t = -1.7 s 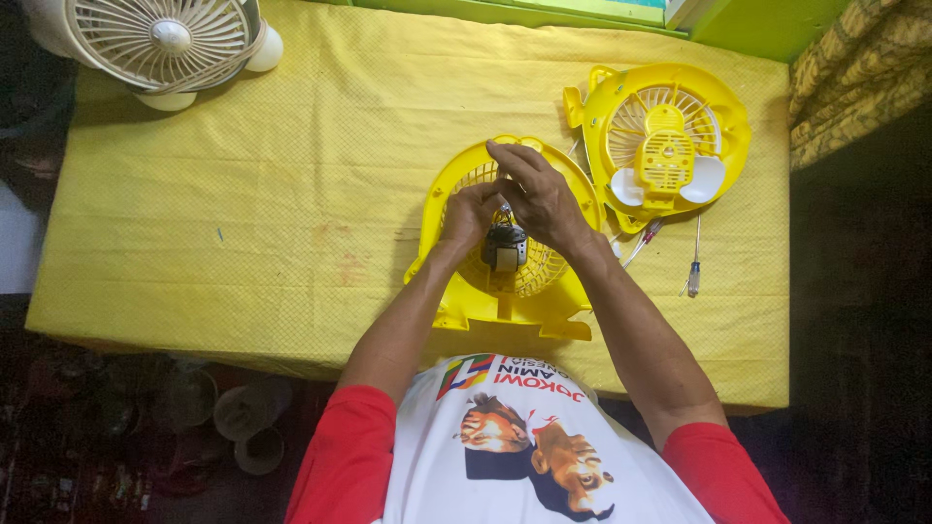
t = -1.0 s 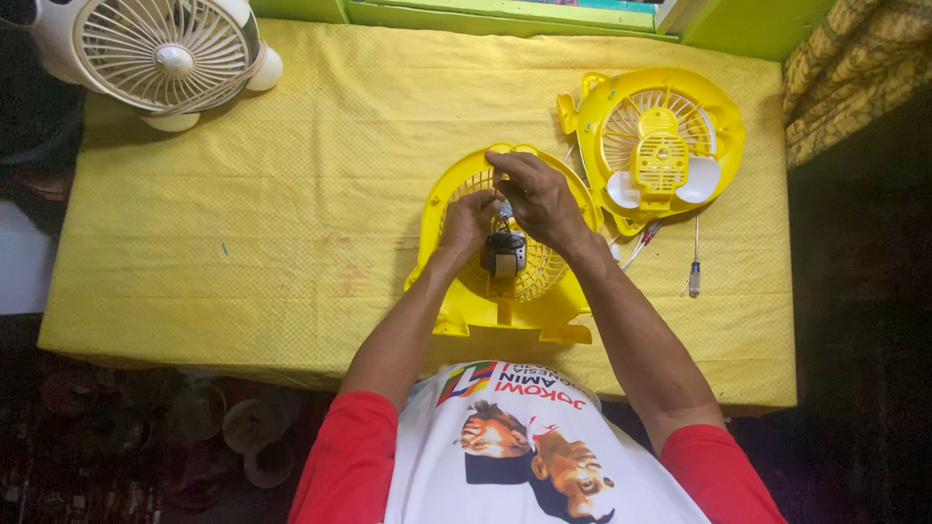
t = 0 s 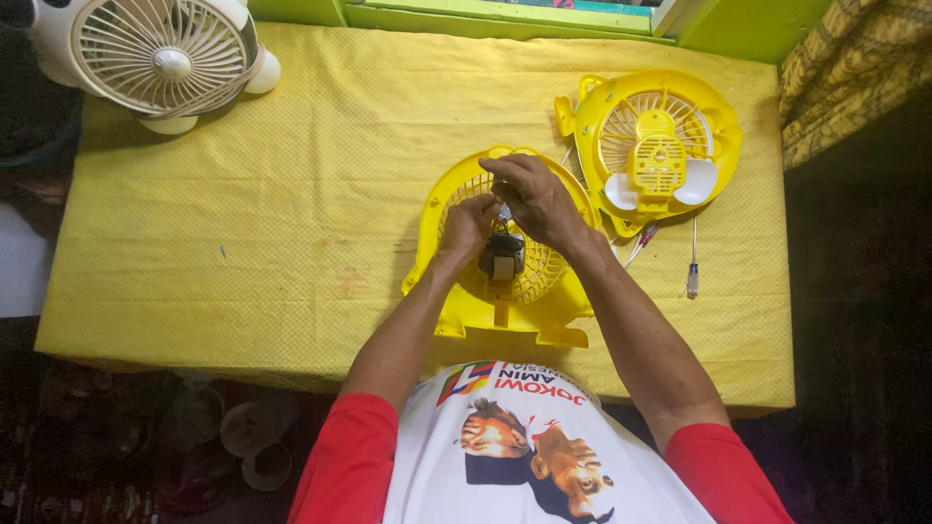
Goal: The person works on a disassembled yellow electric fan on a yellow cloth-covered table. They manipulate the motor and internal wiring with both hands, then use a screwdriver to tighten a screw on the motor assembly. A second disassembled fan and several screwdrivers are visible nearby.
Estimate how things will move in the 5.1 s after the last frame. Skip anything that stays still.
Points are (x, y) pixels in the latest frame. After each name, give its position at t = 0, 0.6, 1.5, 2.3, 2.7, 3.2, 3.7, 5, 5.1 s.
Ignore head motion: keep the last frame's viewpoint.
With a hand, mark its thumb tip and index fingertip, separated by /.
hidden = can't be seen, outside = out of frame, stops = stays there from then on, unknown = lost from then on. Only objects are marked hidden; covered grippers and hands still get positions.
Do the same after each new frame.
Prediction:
small red-handled screwdriver: (498, 189) (502, 192) (498, 191) (539, 178) (569, 195) (564, 201) (565, 200) (541, 196) (539, 195)
left hand: (499, 205)/(497, 201) (499, 205)/(498, 201) (497, 206)/(497, 204) (491, 211)/(496, 187) (490, 207)/(503, 183) (496, 213)/(510, 185) (492, 213)/(508, 185) (533, 214)/(533, 200) (534, 210)/(531, 199)
right hand: (496, 188)/(485, 161) (494, 183)/(503, 172) (495, 181)/(494, 167) (542, 170)/(555, 160) (583, 189)/(591, 178) (573, 192)/(581, 185) (570, 193)/(580, 183) (545, 190)/(555, 172) (537, 191)/(545, 169)

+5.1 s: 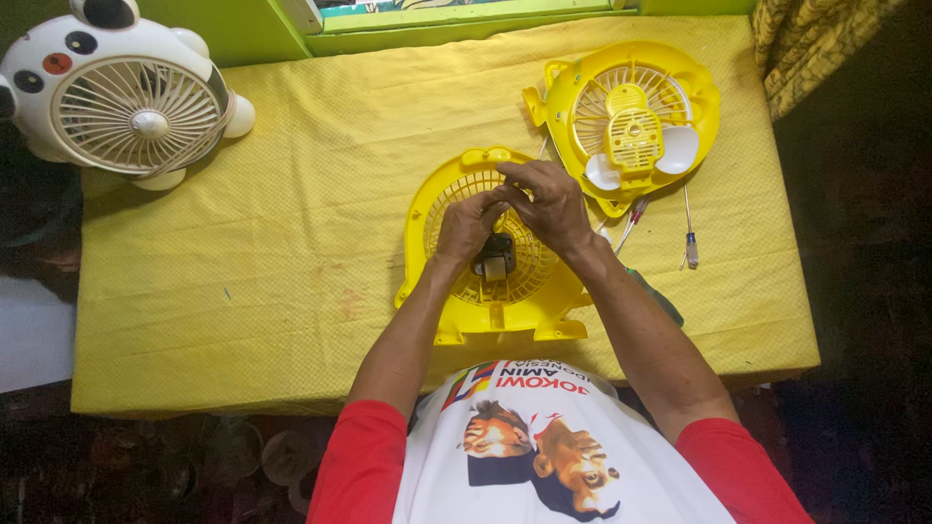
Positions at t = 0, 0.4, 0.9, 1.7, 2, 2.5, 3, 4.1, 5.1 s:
small red-handled screwdriver: (507, 191) (500, 191) (499, 193) (501, 193) (501, 193) (502, 191) (518, 191) (538, 194) (523, 196)
left hand: (507, 206)/(504, 194) (506, 202)/(502, 195) (502, 205)/(499, 200) (504, 205)/(501, 199) (504, 204)/(502, 200) (501, 208)/(499, 204) (478, 214)/(494, 192) (470, 218)/(491, 181) (472, 220)/(490, 177)
right hand: (499, 189)/(502, 167) (506, 185)/(492, 163) (492, 183)/(496, 169) (499, 186)/(492, 165) (500, 184)/(500, 173) (493, 187)/(511, 185) (519, 179)/(531, 172) (549, 186)/(555, 177) (527, 194)/(536, 181)

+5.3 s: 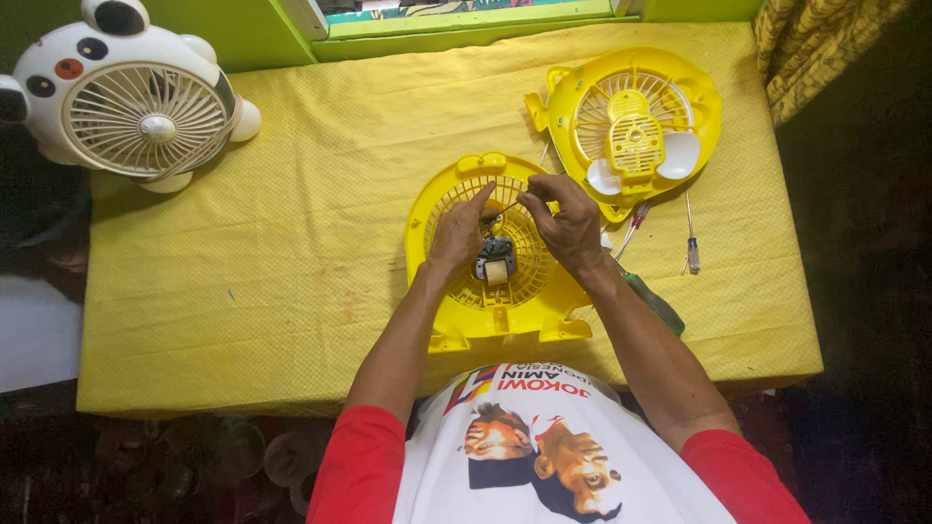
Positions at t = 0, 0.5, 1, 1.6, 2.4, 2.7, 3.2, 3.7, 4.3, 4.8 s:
small red-handled screwdriver: (521, 201) (496, 194) (491, 194) (498, 190) (522, 198) (506, 197) (490, 196) (469, 201) (469, 197) (492, 189)
left hand: (473, 226)/(490, 183) (473, 225)/(488, 182) (478, 223)/(488, 184) (472, 219)/(487, 184) (465, 222)/(479, 184) (465, 221)/(476, 183) (459, 219)/(468, 185) stops
right hand: (522, 196)/(533, 182) (496, 197)/(487, 170) (490, 190)/(484, 173) (492, 190)/(498, 174) (527, 194)/(535, 179) (505, 199)/(510, 181) (492, 198)/(491, 176) (473, 205)/(455, 182) (464, 194)/(465, 179) (494, 185)/(502, 167)

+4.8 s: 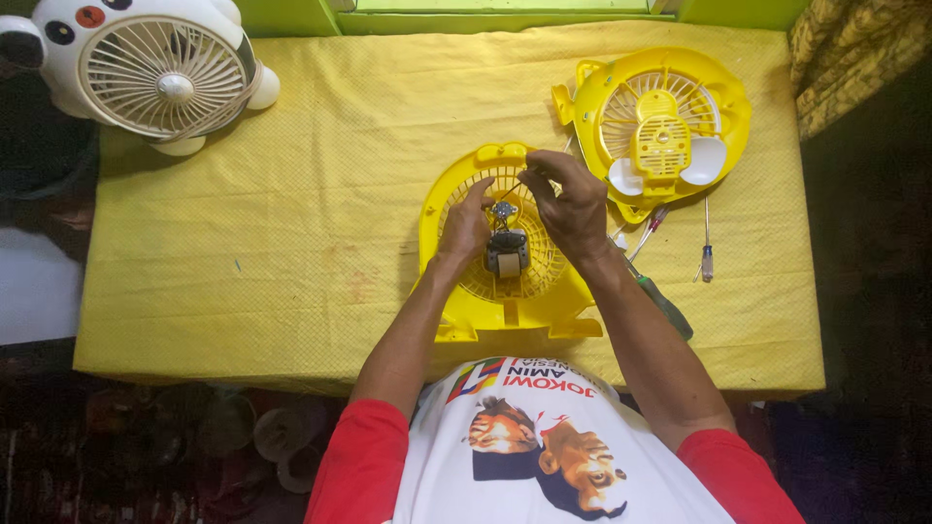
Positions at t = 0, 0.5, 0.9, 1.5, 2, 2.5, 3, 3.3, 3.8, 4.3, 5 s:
small red-handled screwdriver: (521, 180) (546, 196) (544, 199) (544, 201) (564, 197) (566, 198) (563, 198) (554, 199) (540, 198) (529, 196) (526, 197)
left hand: (478, 210)/(489, 178) (484, 217)/(496, 175) (485, 213)/(499, 177) (482, 218)/(500, 180) (518, 214)/(503, 188) (510, 211)/(504, 187) (505, 205)/(503, 184) (495, 205)/(506, 190) (526, 215)/(533, 199) (525, 206)/(527, 195) (518, 208)/(530, 192)
right hand: (524, 177)/(534, 159) (548, 189)/(556, 175) (544, 195)/(552, 181) (546, 196)/(555, 181) (570, 191)/(579, 178) (571, 193)/(580, 181) (564, 195)/(573, 182) (555, 197)/(564, 181) (538, 194)/(545, 173) (530, 191)/(520, 168) (527, 187)/(526, 171)

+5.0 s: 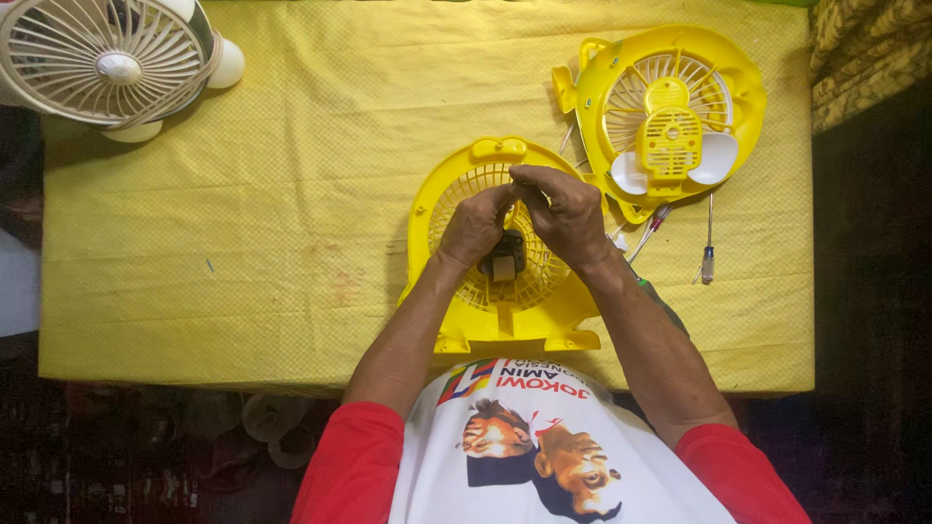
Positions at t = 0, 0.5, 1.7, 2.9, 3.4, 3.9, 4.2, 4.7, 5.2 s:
small red-handled screwdriver: (517, 194) (516, 198) (489, 193) (479, 192) (479, 191) (497, 188) (569, 206) (561, 217) (562, 216)
left hand: (509, 203)/(522, 186) (512, 205)/(522, 190) (489, 200)/(490, 186) (481, 199)/(485, 190) (477, 202)/(488, 187) (487, 208)/(489, 187) (484, 220)/(490, 188) (487, 204)/(505, 178) (502, 202)/(506, 176)
right hand: (519, 186)/(518, 169) (518, 191)/(519, 176) (488, 190)/(488, 173) (480, 187)/(476, 169) (475, 185)/(483, 172) (502, 182)/(511, 171) (585, 192)/(598, 179) (569, 205)/(578, 191) (569, 204)/(579, 191)

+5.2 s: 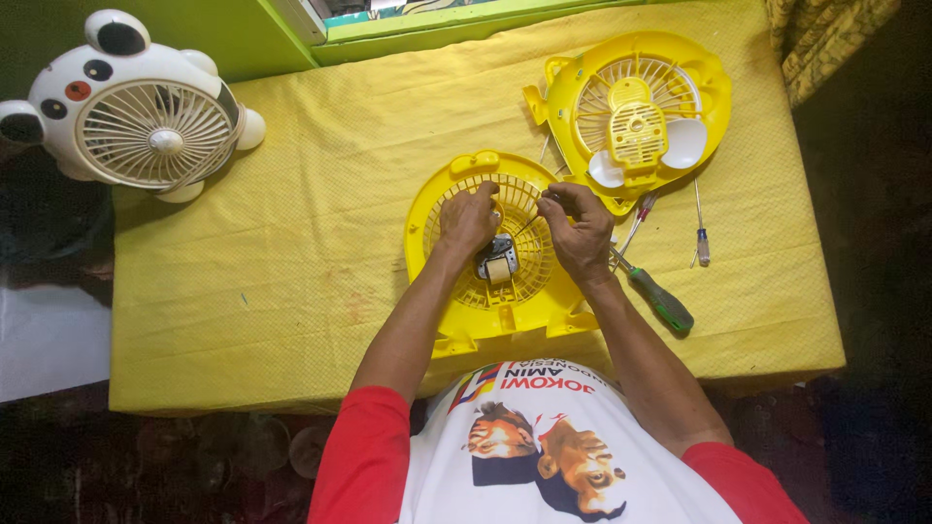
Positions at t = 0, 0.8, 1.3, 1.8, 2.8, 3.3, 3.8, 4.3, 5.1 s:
small red-handled screwdriver: (539, 213) (539, 211) (564, 204) (683, 243) (745, 262) (580, 234) (510, 205) (509, 195) (507, 195)
left hand: (492, 213)/(493, 189) (488, 214)/(493, 193) (507, 201)/(504, 194) (613, 229)/(621, 220) (709, 269)/(715, 253) (575, 244)/(573, 231) (511, 216)/(508, 206) (512, 209)/(512, 199) (512, 208)/(512, 199)
right hand: (544, 201)/(551, 188) (544, 201)/(551, 187) (573, 206)/(583, 190) (710, 260)/(721, 250) (779, 267)/(787, 260) (595, 235)/(591, 214) (510, 209)/(506, 190) (506, 202)/(505, 183) (504, 200)/(503, 182)

